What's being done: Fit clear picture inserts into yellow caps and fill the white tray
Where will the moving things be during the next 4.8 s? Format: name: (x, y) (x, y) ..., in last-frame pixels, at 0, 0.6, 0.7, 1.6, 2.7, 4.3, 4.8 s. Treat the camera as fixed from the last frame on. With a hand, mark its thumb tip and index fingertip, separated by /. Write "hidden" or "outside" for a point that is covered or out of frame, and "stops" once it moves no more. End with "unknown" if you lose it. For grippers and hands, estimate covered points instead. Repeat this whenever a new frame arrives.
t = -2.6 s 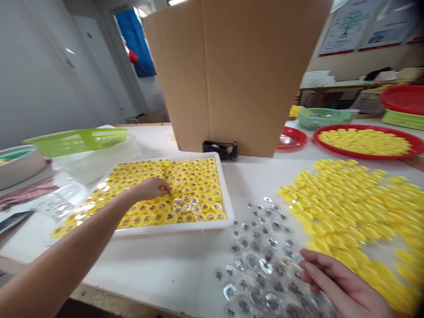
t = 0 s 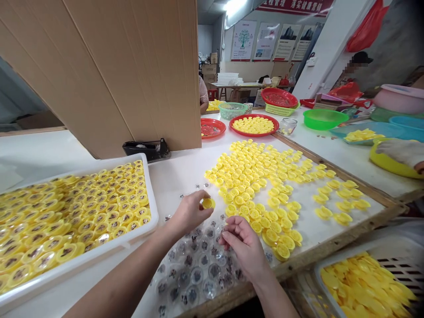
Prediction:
yellow plastic cap: (208, 203) (191, 244) (190, 243) (192, 243) (187, 241) (76, 175) hidden
clear picture insert: (221, 237) (193, 244) (193, 242) (194, 243) (191, 241) hidden hidden
left hand: (210, 208)/(210, 202) (196, 261)/(198, 238) (192, 260)/(200, 238) (191, 239)/(197, 234) (191, 244)/(197, 234) (86, 178)/(84, 173) (71, 184)/(65, 180)
right hand: (225, 231)/(226, 225) (197, 241)/(193, 238) (197, 238)/(192, 237) (201, 246)/(190, 236) (197, 242)/(185, 238) unknown

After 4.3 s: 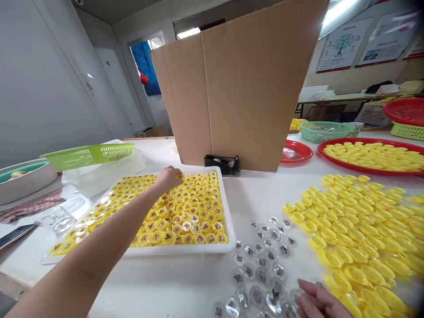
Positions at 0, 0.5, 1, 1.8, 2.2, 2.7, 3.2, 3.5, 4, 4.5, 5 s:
yellow plastic cap: hidden hidden (341, 289) (258, 287) (256, 278) (259, 279) (261, 285) (264, 293) (266, 294) (265, 293) (268, 299)
clear picture insert: hidden hidden hidden hidden (282, 251) (278, 281) (269, 289) (267, 294) (271, 296) (271, 296) (274, 302)
left hand: (184, 180)/(182, 176) (170, 180)/(167, 176) (183, 178)/(179, 171) (256, 270)/(266, 281) (250, 264)/(258, 265) (252, 271)/(259, 266) (258, 283)/(263, 271) (262, 289)/(266, 278) (264, 292)/(267, 279) (265, 294)/(266, 280) (268, 298)/(271, 286)

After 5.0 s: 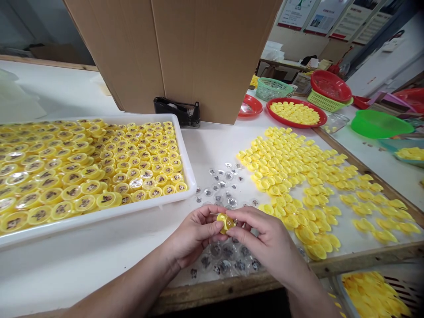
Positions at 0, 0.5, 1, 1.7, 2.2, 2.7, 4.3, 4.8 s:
yellow plastic cap: (225, 223) (225, 221) (226, 221) (224, 219) (224, 219) (222, 217) (91, 148) hidden
left hand: (226, 223)/(227, 213) (225, 221)/(226, 210) (226, 221)/(226, 211) (225, 222)/(224, 210) (227, 222)/(227, 208) (229, 222)/(226, 214) (105, 158)/(100, 148) (95, 160)/(98, 159)
right hand: (232, 228)/(224, 215) (232, 228)/(227, 217) (234, 227)/(223, 216) (230, 227)/(224, 213) (231, 225)/(225, 215) (233, 223)/(231, 210) unknown

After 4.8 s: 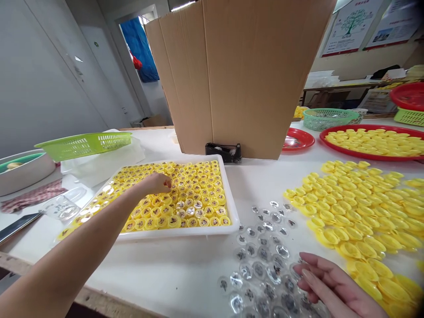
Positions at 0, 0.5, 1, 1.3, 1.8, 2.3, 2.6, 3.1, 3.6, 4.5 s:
yellow plastic cap: hidden (343, 279) (340, 278) (283, 272) (266, 254) (268, 256) (269, 257) (273, 264) (274, 266) (274, 263)
clear picture insert: hidden hidden hidden hidden (312, 257) (299, 256) (274, 257) (277, 264) stops
left hand: (169, 190)/(170, 189) (211, 207)/(208, 202) (282, 276)/(287, 275) (273, 253)/(285, 269) (261, 244)/(268, 243) (264, 247)/(272, 245) (265, 249)/(272, 248) (268, 255)/(275, 253) (270, 257)/(278, 257) (272, 259)/(280, 255)

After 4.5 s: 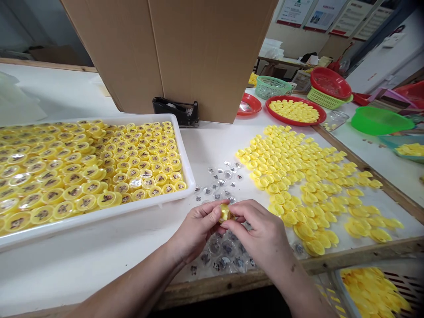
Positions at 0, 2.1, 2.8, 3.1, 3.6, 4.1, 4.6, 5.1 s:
yellow plastic cap: (225, 213) (102, 149) hidden hidden hidden hidden hidden hidden
yellow plastic cap: hidden hidden (262, 180) (245, 200) (215, 205) (219, 206) (223, 215) (225, 214)
clear picture insert: hidden hidden hidden hidden (235, 177) (229, 202) (227, 214) (229, 213)
left hand: (224, 210)/(230, 204) (104, 153)/(102, 152) (202, 216)/(207, 209) (222, 205)/(226, 201) (211, 198)/(218, 193) (214, 202)/(219, 196) (221, 207)/(226, 204) (223, 210)/(227, 204)
right hand: (228, 217)/(226, 215) (253, 209)/(252, 198) (264, 185)/(262, 181) (248, 204)/(246, 197) (234, 175)/(238, 176) (235, 207)/(230, 198) (230, 218)/(222, 210) (230, 218)/(227, 209)

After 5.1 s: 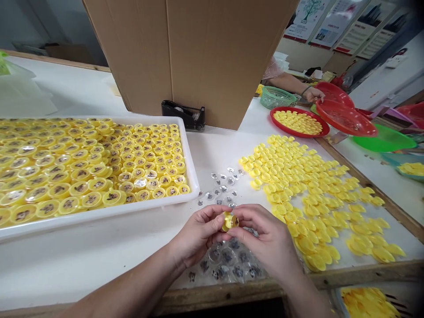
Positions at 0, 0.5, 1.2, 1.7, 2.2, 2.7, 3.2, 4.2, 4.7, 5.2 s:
yellow plastic cap: (229, 221) (230, 222) (230, 224) (230, 223) (231, 226) (232, 227) (231, 223) (210, 198) hidden hidden
left hand: (228, 217)/(231, 211) (228, 218)/(231, 211) (229, 220)/(233, 213) (230, 220)/(232, 211) (230, 221)/(233, 214) (233, 224)/(235, 215) (241, 233)/(235, 222) (204, 201)/(210, 198) unknown

